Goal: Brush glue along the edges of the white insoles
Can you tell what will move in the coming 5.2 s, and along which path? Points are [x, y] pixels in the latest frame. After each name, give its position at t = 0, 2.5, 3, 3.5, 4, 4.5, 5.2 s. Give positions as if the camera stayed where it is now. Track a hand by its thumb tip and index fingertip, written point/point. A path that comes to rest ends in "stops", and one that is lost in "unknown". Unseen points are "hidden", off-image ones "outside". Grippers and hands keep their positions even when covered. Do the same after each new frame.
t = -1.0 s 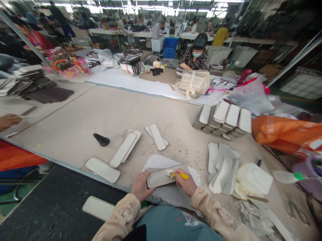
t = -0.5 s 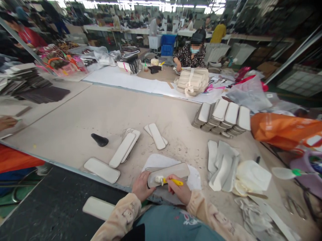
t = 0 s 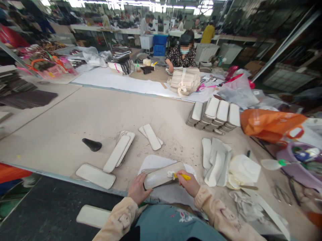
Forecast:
yellow-handled glue brush: [180, 175] [293, 215] [236, 185] [200, 172] [185, 163] stops
thin white insole sheet: hidden [230, 165] [205, 195] [174, 188] [164, 175] stops
left hand: [150, 189]/[147, 174] [220, 179]/[219, 181] [191, 199]/[189, 197] [157, 193]/[155, 193] [145, 180]/[144, 178] stops
right hand: [178, 174]/[177, 179] [282, 219]/[282, 210] [226, 185]/[227, 183] [194, 174]/[196, 174] [181, 165]/[182, 164] stops

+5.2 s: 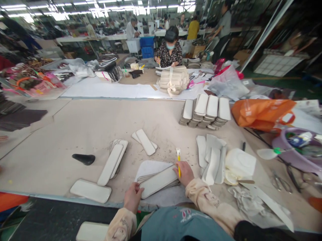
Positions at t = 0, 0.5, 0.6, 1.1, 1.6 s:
yellow-handled glue brush: [179, 164] [166, 180] [172, 176] [182, 167] [182, 168]
right hand: [175, 168]/[174, 166] [165, 189]/[163, 184] [171, 183]/[169, 179] [179, 170]/[180, 168] [176, 173]/[178, 171]

